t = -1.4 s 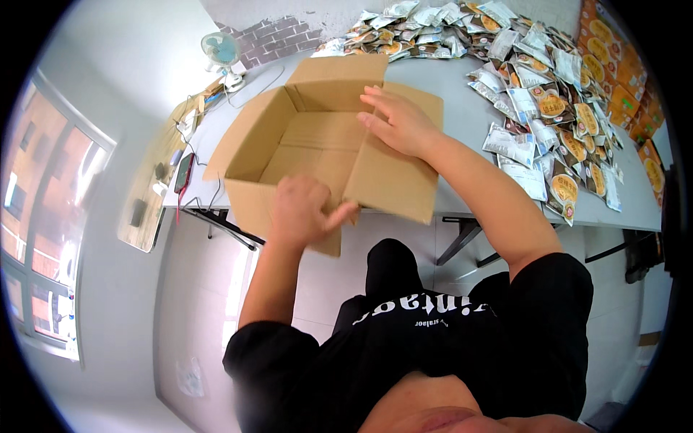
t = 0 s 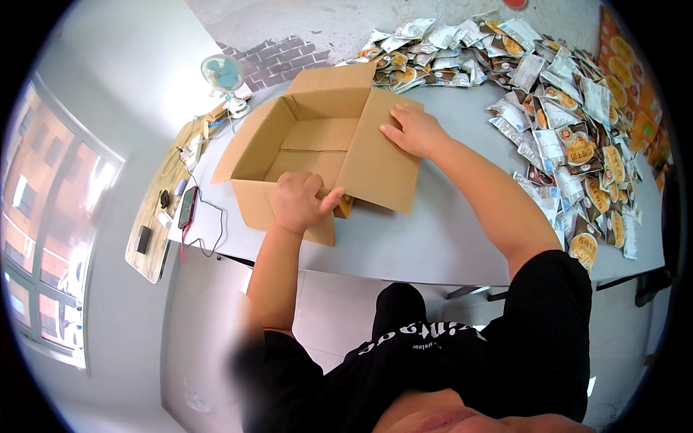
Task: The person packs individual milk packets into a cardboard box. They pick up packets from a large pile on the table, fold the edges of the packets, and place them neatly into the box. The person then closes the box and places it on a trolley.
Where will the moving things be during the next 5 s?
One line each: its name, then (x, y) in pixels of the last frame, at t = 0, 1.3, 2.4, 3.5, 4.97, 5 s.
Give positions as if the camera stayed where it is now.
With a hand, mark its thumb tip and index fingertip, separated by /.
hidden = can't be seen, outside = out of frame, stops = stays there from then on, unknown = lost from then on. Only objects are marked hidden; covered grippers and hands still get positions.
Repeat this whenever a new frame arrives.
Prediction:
left hand: (344, 189)/(314, 195) (346, 180)/(321, 187) outside/(471, 414) unknown
right hand: (384, 126)/(397, 122) (443, 233)/(441, 208) unknown

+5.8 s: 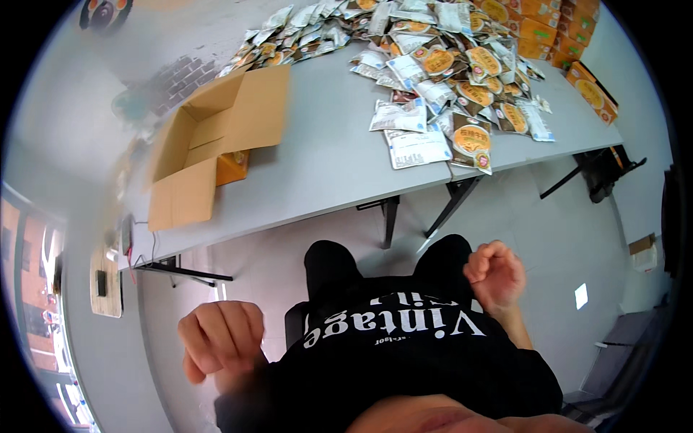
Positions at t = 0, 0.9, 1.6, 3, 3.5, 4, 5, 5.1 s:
brown and white milk packet: (418, 146) (418, 146) (418, 146) (418, 146) (418, 146) (418, 146) (358, 94) (341, 91)
black chair with armrests: (384, 316) hidden (398, 314) (386, 299) (387, 288) (379, 281) hidden hidden
left hand: (190, 373)/(211, 363) outside/(238, 429) (313, 319)/(309, 311) (276, 309)/(286, 327) (280, 297)/(299, 304) (318, 257)/(294, 232) (329, 96)/(344, 94) (313, 95)/(340, 98)
right hand: (513, 252)/(490, 255) (459, 259)/(446, 263) (500, 297)/(490, 306) (468, 272)/(469, 269) (474, 247)/(468, 259) (452, 222)/(451, 213) (380, 67)/(362, 75) (362, 69)/(346, 77)

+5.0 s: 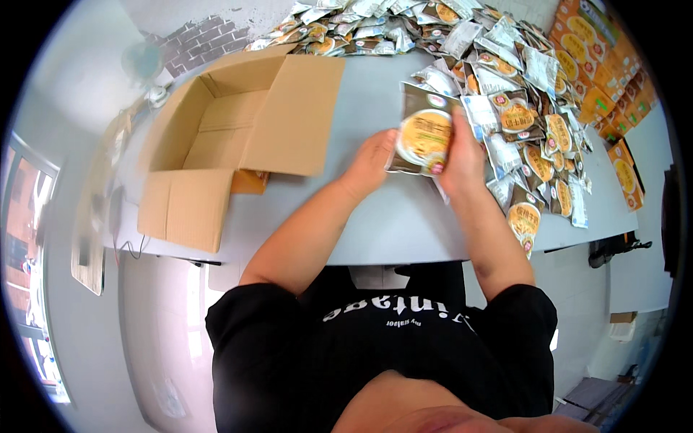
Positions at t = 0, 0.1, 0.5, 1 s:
brown and white milk packet: (423, 131) (403, 119) (392, 147) (389, 147)
left hand: (393, 127)/(405, 123) (371, 116)/(398, 125) (375, 117)/(395, 130) (367, 113)/(389, 127)
right hand: (460, 108)/(435, 108) (437, 101)/(413, 103) (408, 121)/(401, 133) (392, 129)/(392, 128)

